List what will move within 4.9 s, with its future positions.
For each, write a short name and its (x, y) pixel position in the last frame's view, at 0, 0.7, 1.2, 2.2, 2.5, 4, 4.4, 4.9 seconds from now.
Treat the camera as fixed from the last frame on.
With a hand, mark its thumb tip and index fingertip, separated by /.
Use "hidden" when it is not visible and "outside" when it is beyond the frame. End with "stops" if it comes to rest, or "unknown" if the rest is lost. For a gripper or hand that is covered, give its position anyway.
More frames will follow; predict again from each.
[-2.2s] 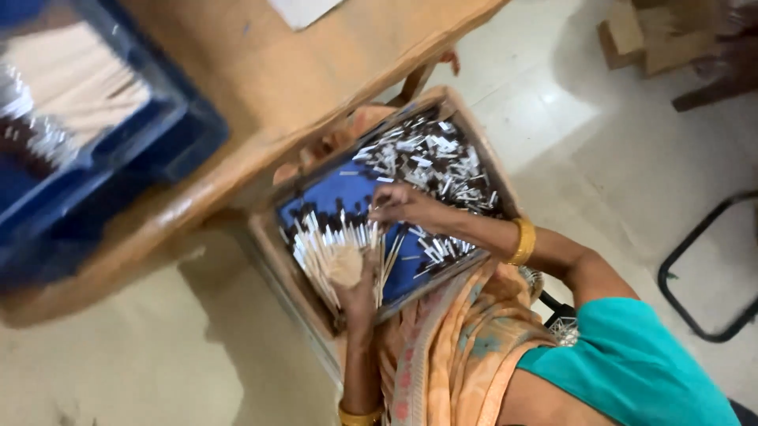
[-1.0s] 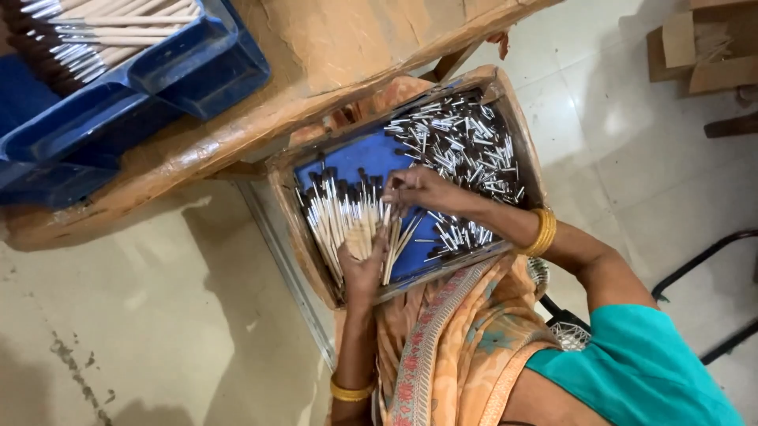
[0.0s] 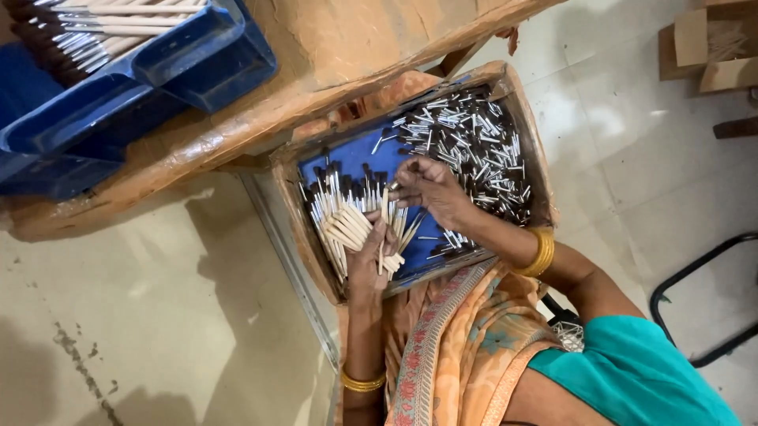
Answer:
bundle of wooden brush handles: (353, 231) (378, 246) (363, 249) (358, 233) (369, 243) (357, 234) (360, 248) (345, 238)
brush head with metal ferrule: (394, 187) (410, 200) hidden hidden hidden hidden hidden hidden
left hand: (381, 226)/(381, 212) (397, 236)/(393, 227) (382, 250)/(375, 241) (391, 233)/(388, 225) (383, 244)/(379, 232) (385, 230)/(387, 222) (372, 244)/(369, 233) (373, 234)/(371, 222)
right hand: (403, 179)/(397, 178) (412, 189)/(408, 191) (401, 150)/(399, 144) (403, 194)/(400, 199) (386, 193)/(387, 189) (402, 180)/(401, 182) (389, 157)/(400, 150) (386, 171)/(383, 173)

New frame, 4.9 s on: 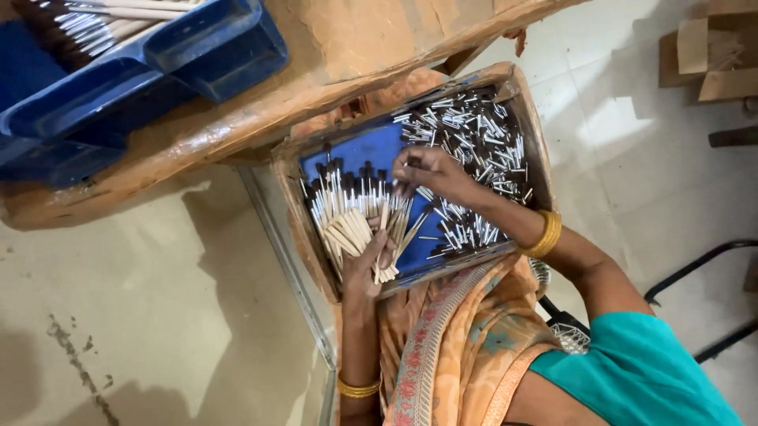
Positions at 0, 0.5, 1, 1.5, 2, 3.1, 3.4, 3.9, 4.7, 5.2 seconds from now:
bundle of wooden brush handles: (353, 235) (368, 240) (368, 239) (373, 232) (369, 231) (368, 235) (367, 222) (376, 223) (377, 238) (357, 230)
brush head with metal ferrule: (397, 181) (416, 191) (417, 197) (414, 201) hidden hidden hidden hidden hidden hidden
brush head with metal ferrule: hidden hidden hidden hidden hidden hidden (428, 144) (424, 181) hidden hidden
left hand: (382, 234)/(380, 221) (397, 236)/(390, 227) (396, 240)/(399, 229) (396, 238)/(400, 228) (379, 234)/(370, 214) (388, 235)/(387, 234) (393, 219)/(392, 207) (403, 224)/(407, 215) (382, 241)/(380, 229) (383, 231)/(382, 219)
right hand: (399, 170)/(395, 172) (411, 196)/(409, 202) (415, 198)/(413, 201) (412, 201)/(409, 204) (454, 240)/(440, 188) (431, 153)/(420, 142) (427, 145)/(426, 136) (421, 180)/(417, 182) (402, 175)/(401, 168) (403, 171)/(399, 175)

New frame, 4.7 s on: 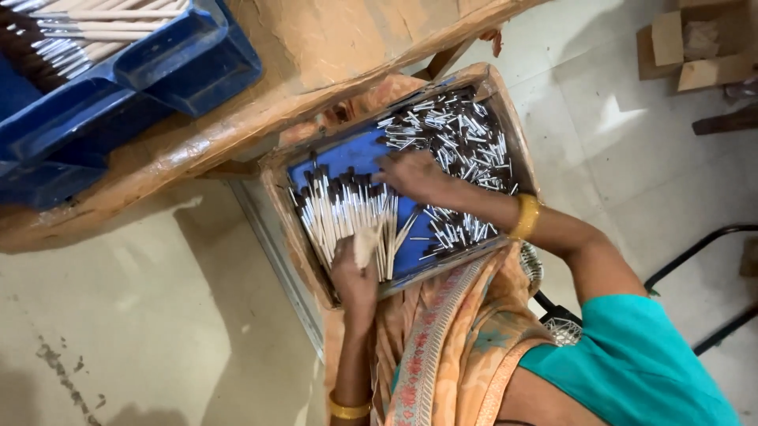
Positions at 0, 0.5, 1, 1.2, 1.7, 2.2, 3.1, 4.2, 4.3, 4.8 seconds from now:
bundle of wooden brush handles: (366, 245) (344, 238) (380, 241) (348, 251) (355, 228) (365, 228) (348, 240) (396, 228) (378, 235) (352, 233)
left hand: (371, 248)/(368, 236) (370, 237)/(369, 225) (377, 246)/(374, 229) (365, 252)/(361, 239) (376, 226)/(379, 214) (392, 225)/(392, 220) (371, 237)/(371, 223) (390, 241)/(387, 220) (380, 243)/(376, 224) (378, 231)/(377, 219)
right hand: (386, 181)/(384, 173) (385, 176)/(381, 180) (385, 196)/(385, 191) (396, 163)/(388, 154) (391, 171)/(388, 167) (398, 193)/(396, 187) (389, 183)/(382, 182) (415, 171)/(394, 169) (412, 168)/(398, 163) (396, 175)/(390, 175)

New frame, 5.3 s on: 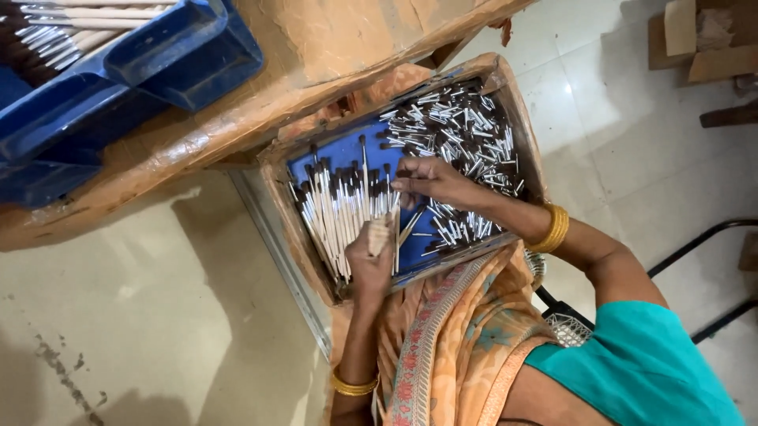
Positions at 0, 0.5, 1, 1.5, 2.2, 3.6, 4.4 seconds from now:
bundle of wooden brush handles: (378, 237) (347, 241) (349, 229) (363, 239) (349, 221) (353, 224) (349, 230)
left hand: (388, 228)/(388, 220) (363, 246)/(366, 240) (373, 228)/(377, 214) (363, 245)/(359, 230) (371, 222)/(377, 211) (383, 222)/(385, 210) (370, 233)/(368, 219)
right hand: (398, 184)/(397, 191) (399, 139)/(391, 133) (390, 171)/(386, 171) (390, 176)/(394, 170) (390, 167)/(386, 170) (391, 176)/(390, 177) (391, 135)/(393, 131)

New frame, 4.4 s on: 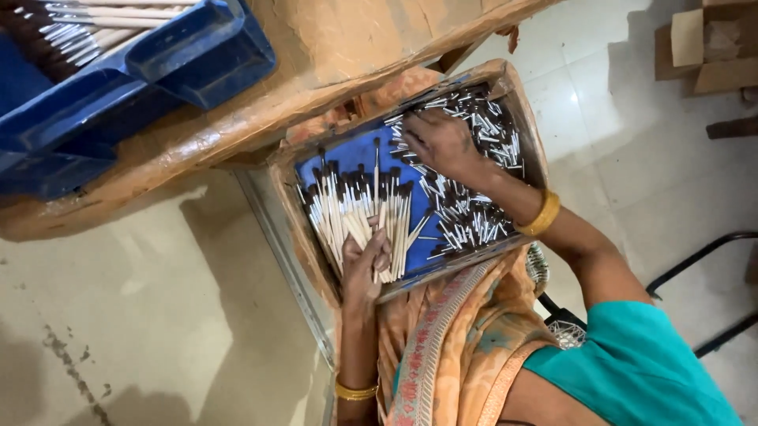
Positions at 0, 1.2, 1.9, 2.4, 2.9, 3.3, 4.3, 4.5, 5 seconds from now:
bundle of wooden brush handles: (359, 231) (357, 228) (366, 221) (362, 245) (364, 221) (375, 226) (357, 228) (361, 228) (382, 234)
brush head with metal ferrule: hidden hidden hidden hidden (397, 181) (410, 189) hidden hidden hidden
left hand: (380, 234)/(378, 219) (379, 233)/(369, 217) (387, 223)/(394, 214) (372, 244)/(369, 235) (384, 224)/(391, 211) (392, 225)/(400, 219) (379, 227)/(382, 211) (381, 226)/(391, 217) (380, 234)/(375, 219)
right hand: (402, 137)/(405, 133) (400, 140)/(397, 134) (406, 177)/(402, 179) (405, 155)/(389, 142) (399, 170)/(395, 173) (410, 185)/(407, 186) (394, 170)/(389, 172) (399, 183)/(395, 183) (388, 191)/(390, 193)

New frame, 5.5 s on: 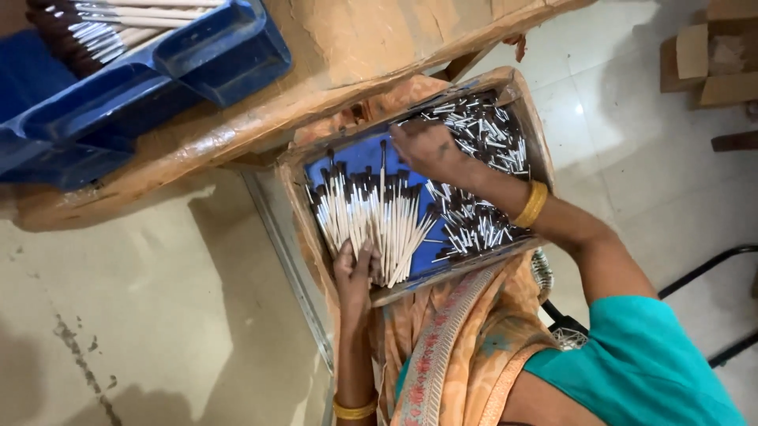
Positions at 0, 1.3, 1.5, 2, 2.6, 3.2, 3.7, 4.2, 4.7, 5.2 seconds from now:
bundle of wooden brush handles: (358, 245) (371, 240) (377, 234) (384, 232) (385, 234) (399, 229) (404, 233) (393, 232) hidden hidden
brush head with metal ferrule: hidden (409, 157) (403, 196) (395, 195) hidden hidden hidden hidden hidden hidden
brush head with metal ferrule: hidden hidden hidden hidden (400, 171) (409, 200) (412, 204) (405, 219) hidden hidden
left hand: (367, 243)/(369, 234) (382, 244)/(378, 226) (389, 236)/(395, 222) (389, 239)/(388, 231) (381, 240)/(384, 226) (396, 243)/(397, 233) (405, 247)/(401, 233) (395, 243)/(391, 231) (360, 248)/(323, 228) (377, 201)/(309, 189)
right hand: (393, 142)/(401, 140) (405, 162)/(404, 157) (405, 185)/(400, 189) (396, 191)/(395, 185) (403, 168)/(401, 168) (410, 190)/(404, 192) (415, 201)/(412, 202) (407, 220)/(405, 215) (436, 216)/(442, 219) (412, 224)/(411, 200)

